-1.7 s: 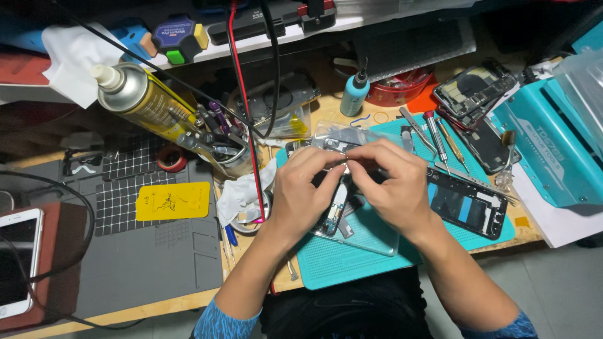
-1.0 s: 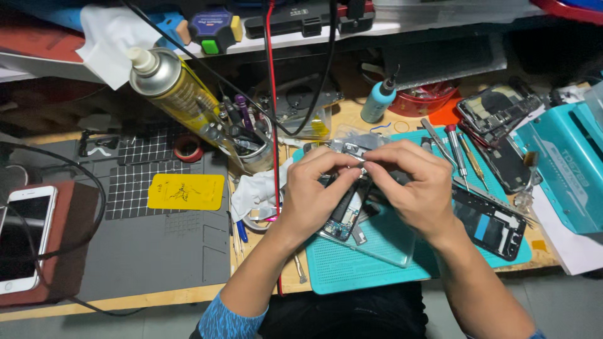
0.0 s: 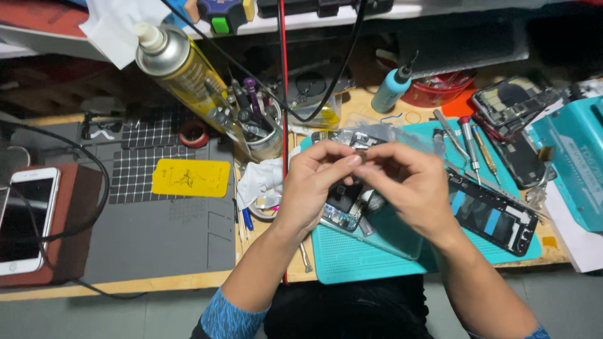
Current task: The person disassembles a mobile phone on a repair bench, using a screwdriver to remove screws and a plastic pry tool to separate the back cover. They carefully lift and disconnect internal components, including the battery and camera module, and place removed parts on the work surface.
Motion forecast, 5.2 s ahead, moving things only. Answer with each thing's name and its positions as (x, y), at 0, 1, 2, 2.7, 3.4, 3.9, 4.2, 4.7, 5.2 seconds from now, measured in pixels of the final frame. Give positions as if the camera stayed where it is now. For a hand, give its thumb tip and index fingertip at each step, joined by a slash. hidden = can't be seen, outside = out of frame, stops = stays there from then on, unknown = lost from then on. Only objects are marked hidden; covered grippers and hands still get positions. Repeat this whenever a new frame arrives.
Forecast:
opened smartphone with exposed battery and circuit board: (349, 193) (347, 166) (343, 158) (361, 159) (360, 158) (354, 151) (354, 150) (340, 140) (338, 143)
left hand: (355, 159)/(354, 152) (371, 167)/(341, 116) (343, 157)/(337, 117) (356, 165)/(359, 141) (355, 161)/(360, 139) (349, 153)/(352, 130) (349, 153)/(350, 129) (328, 128)/(358, 121) (326, 131)/(357, 124)
right hand: (363, 170)/(363, 156) (423, 147)/(426, 140) (376, 160)/(372, 159) (387, 161)/(383, 155) (388, 163)/(385, 157) (381, 174)/(378, 176) (379, 171)/(378, 175) (381, 168)/(372, 164) (353, 182)/(356, 166)

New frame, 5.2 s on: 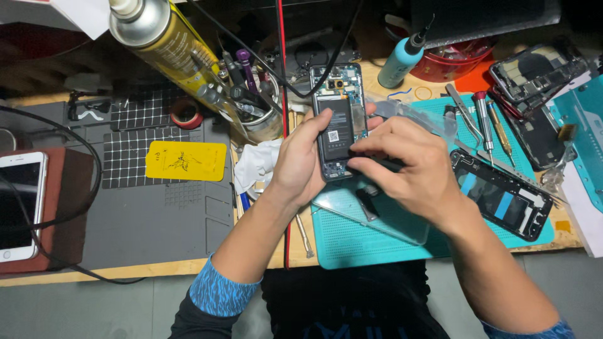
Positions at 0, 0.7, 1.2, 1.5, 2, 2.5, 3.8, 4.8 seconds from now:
opened smartphone with exposed battery and circuit board: (339, 122) (327, 118) (327, 124) (325, 131) (326, 153) (339, 164) (345, 157) (345, 157)
small black L-shaped phone module: (366, 199) (366, 199) (378, 195) (381, 162) (385, 153) (377, 154) (360, 178) (352, 182)
left hand: (326, 110)/(360, 102) (323, 129)/(342, 96) (326, 125)/(341, 105) (324, 126)/(325, 97) (324, 141)/(317, 107) (337, 148)/(326, 115) (362, 194)/(360, 152) (348, 197)/(355, 153)
right hand: (354, 163)/(357, 146) (387, 194)/(379, 176) (395, 198)/(397, 181) (403, 174)/(407, 166) (410, 164)/(411, 158) (399, 165)/(399, 156) (390, 187)/(389, 156) (388, 178)/(381, 180)

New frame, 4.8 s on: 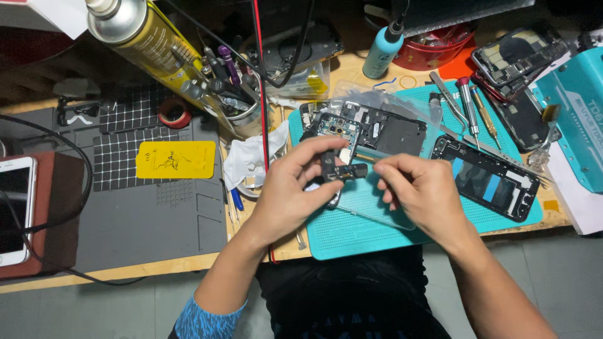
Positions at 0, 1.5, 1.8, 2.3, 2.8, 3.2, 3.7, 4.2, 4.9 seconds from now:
opened smartphone with exposed battery and circuit board: (333, 151) (335, 156) (337, 156) (336, 146) (331, 128) (316, 127) (323, 123) (313, 124) (312, 118)
small black L-shaped phone module: (339, 169) (391, 99) (390, 112) (395, 113) stops
brass precision screwdriver: (367, 158) (367, 158) (367, 158) (367, 158) (365, 154) (357, 154) (353, 159) (372, 120) (410, 117)
left hand: (339, 188)/(344, 144) (352, 158)/(328, 107) (356, 174)/(320, 106) (347, 163)/(312, 95) (346, 135)/(332, 85) (332, 130)/(317, 84) (326, 122)/(327, 87) (310, 114)/(326, 92) (313, 116)/(345, 115)
right hand: (379, 168)/(373, 170) (419, 110)/(427, 104) (417, 120)/(427, 114) (418, 122)/(430, 115) (379, 162)/(381, 150) (380, 169)/(380, 159) (367, 170)/(370, 161) (394, 127)/(397, 118) (411, 142)/(411, 129)

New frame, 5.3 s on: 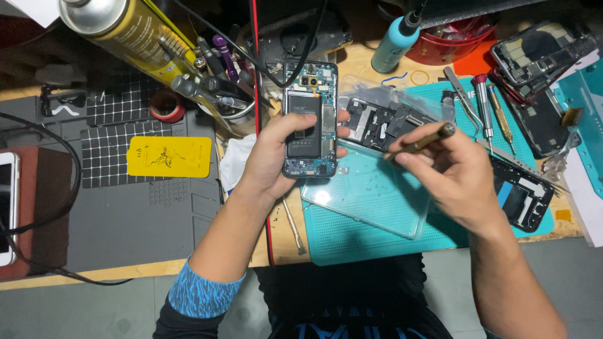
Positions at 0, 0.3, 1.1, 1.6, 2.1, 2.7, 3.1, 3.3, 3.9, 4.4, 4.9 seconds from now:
opened smartphone with exposed battery and circuit board: (310, 120) (304, 116) (301, 110) (340, 141) (380, 163) (376, 154) (372, 152) (370, 151) (352, 130) (345, 115) (342, 85)
brass precision screwdriver: (418, 143) (391, 135) (378, 131) (461, 134) (491, 155) (480, 145) (479, 144) (479, 144) (467, 140) (437, 126) (406, 149)
left hand: (309, 116)/(337, 109) (303, 113)/(329, 105) (301, 111)/(322, 95) (340, 148)/(333, 89) (393, 192)/(395, 168) (387, 181)/(386, 167) (386, 181)/(384, 167) (383, 178)/(381, 164) (370, 153)/(367, 143) (353, 129)/(352, 75) (342, 87)/(310, 26)
right hand: (403, 160)/(407, 141) (379, 148)/(381, 132) (366, 145)/(368, 131) (452, 149)/(470, 133) (486, 169)/(510, 153) (473, 159)/(497, 143) (471, 160)/(496, 143) (468, 159)/(494, 145) (444, 149)/(476, 128) (428, 129)/(438, 120) (411, 148)/(410, 134)

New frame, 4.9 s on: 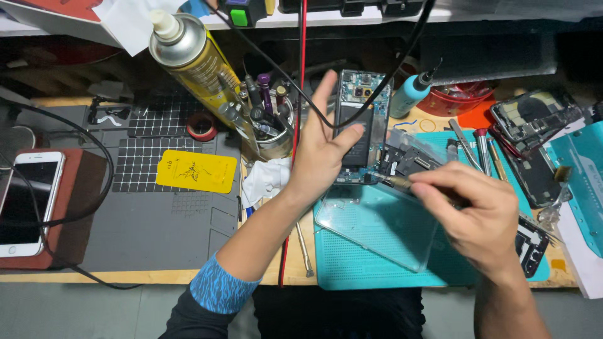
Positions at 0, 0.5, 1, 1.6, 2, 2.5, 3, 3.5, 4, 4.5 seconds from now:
opened smartphone with exposed battery and circuit board: (359, 127) (344, 128) (343, 127) (338, 131) (339, 134) (338, 133) (338, 133) (339, 131) (343, 139) (341, 144)
brass precision screwdriver: (415, 188) (400, 195) (398, 195) (373, 185) (373, 184) (375, 184) (377, 184) (376, 183) (418, 195) (428, 176)
left hand: (359, 129)/(336, 75) (346, 120)/(355, 106) (347, 121)/(357, 106) (342, 124)/(356, 108) (344, 134)/(361, 119) (341, 133)/(360, 117) (344, 137)/(362, 117) (345, 135)/(365, 117) (348, 132)/(363, 120) (348, 137)/(359, 121)
right hand: (418, 189)/(418, 176) (393, 198)/(400, 186) (389, 198)/(396, 188) (380, 204)/(379, 185) (381, 190)/(385, 179) (380, 190)/(386, 177) (379, 193)/(385, 176) (378, 193)/(383, 181) (405, 197)/(412, 188) (426, 183)/(415, 173)

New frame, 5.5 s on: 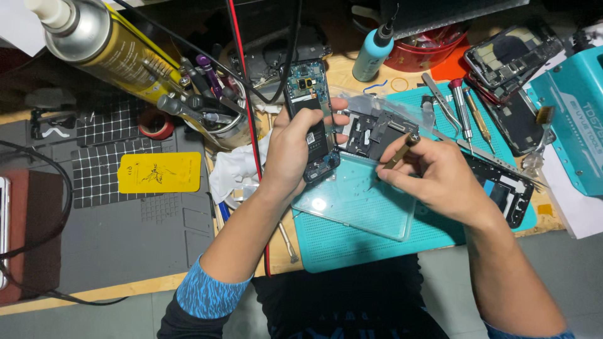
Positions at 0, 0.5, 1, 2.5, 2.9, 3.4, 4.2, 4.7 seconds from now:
opened smartphone with exposed battery and circuit board: (312, 121) (312, 121) (309, 119) (302, 123) (310, 128) (307, 124) (300, 121) (291, 116)
brass precision screwdriver: (398, 156) (396, 155) (403, 142) (403, 135) (400, 142) (395, 153) (391, 156) (409, 140)
left hand: (316, 110)/(332, 97) (316, 111)/(333, 97) (315, 108)/(332, 96) (310, 113)/(324, 101) (317, 117)/(332, 107) (316, 114)/(330, 101) (307, 108)/(323, 96) (298, 106)/(314, 91)
right hand: (383, 177)/(383, 166) (381, 171)/(382, 162) (393, 146)/(387, 154) (395, 143)/(395, 132) (390, 151)/(392, 141) (387, 165)/(386, 156) (382, 166)/(381, 158) (395, 150)/(397, 141)

